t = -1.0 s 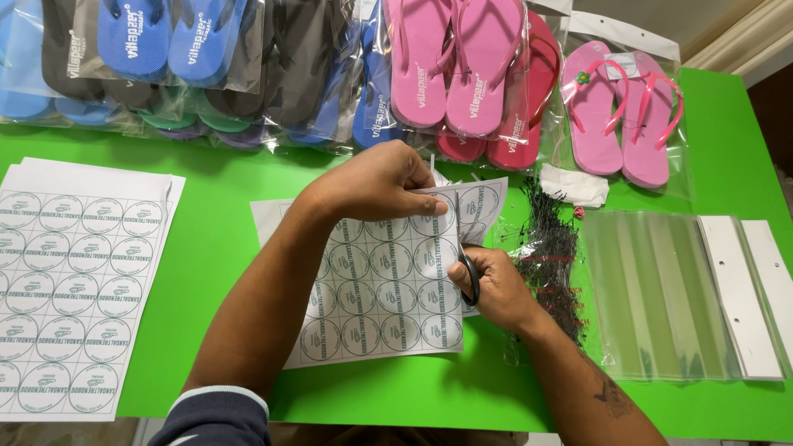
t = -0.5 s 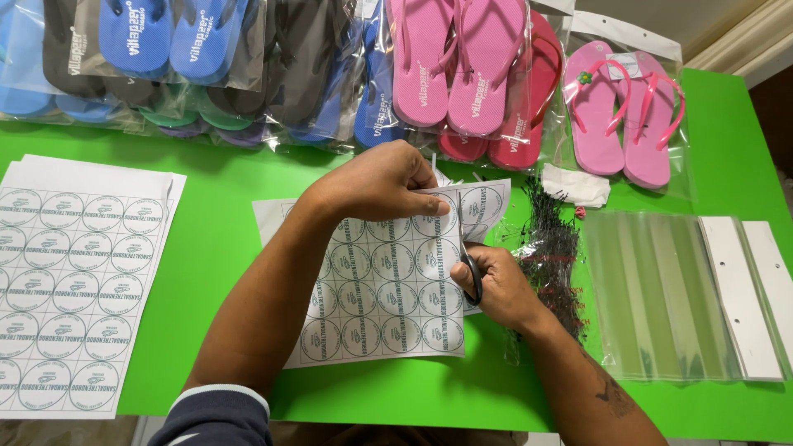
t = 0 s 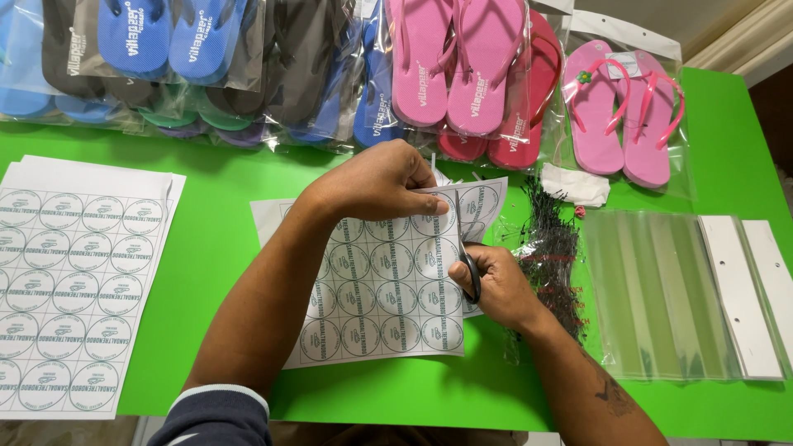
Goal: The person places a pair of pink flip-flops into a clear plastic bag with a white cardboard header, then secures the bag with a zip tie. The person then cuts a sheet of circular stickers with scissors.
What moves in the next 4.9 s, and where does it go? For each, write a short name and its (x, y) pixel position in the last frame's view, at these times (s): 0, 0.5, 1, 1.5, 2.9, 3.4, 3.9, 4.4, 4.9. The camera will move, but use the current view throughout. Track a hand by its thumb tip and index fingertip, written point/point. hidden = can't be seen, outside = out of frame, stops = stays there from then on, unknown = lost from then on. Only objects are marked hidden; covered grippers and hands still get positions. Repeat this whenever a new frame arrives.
black-handled scissors: (463, 253) (462, 251) (463, 250) (465, 251) (462, 248) (461, 247) (482, 231) (508, 222) (526, 217)
white sheet of circular stickers: (370, 276) (371, 276) (371, 275) (370, 289) (368, 288) (368, 287) (347, 279) (342, 272) (313, 279)
left hand: (431, 203)/(429, 207) (431, 201)/(428, 205) (433, 201)/(430, 204) (439, 215)/(440, 218) (438, 214)/(438, 215) (436, 215)/(434, 218) (408, 210)/(407, 206) (398, 193)/(389, 156) (390, 286)/(376, 224)
right hand: (446, 264)/(470, 290) (445, 262)/(470, 290) (446, 260)/(469, 289) (447, 261)/(469, 291) (445, 259)/(467, 289) (444, 257)/(466, 290) (461, 236)/(460, 271) (489, 223)/(478, 258) (510, 217)/(491, 250)

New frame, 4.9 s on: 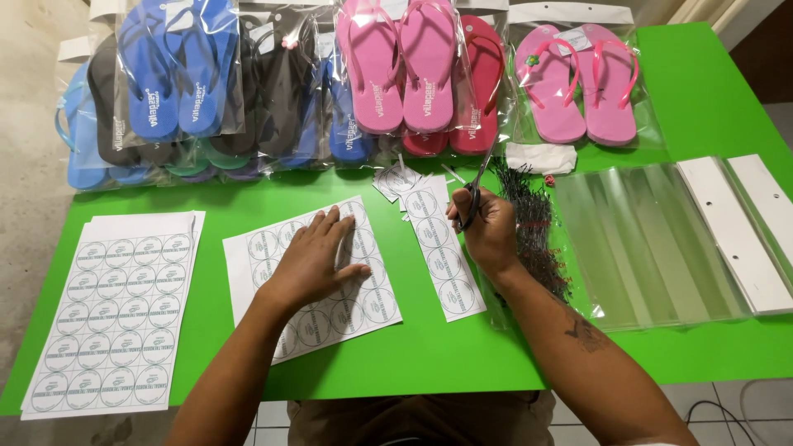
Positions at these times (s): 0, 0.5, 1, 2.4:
black-handled scissors: (473, 187) (476, 184) (483, 183) (500, 162)
narrow strip of circular stickers: (442, 249) (442, 249) (442, 249) (409, 192)
left hand: (371, 269)/(354, 219) (403, 173)/(407, 170) (401, 203)/(406, 189) (385, 191)/(384, 205)
right hand: (456, 189)/(451, 223) (459, 187)/(450, 221) (466, 180)/(456, 213) (492, 163)/(462, 186)

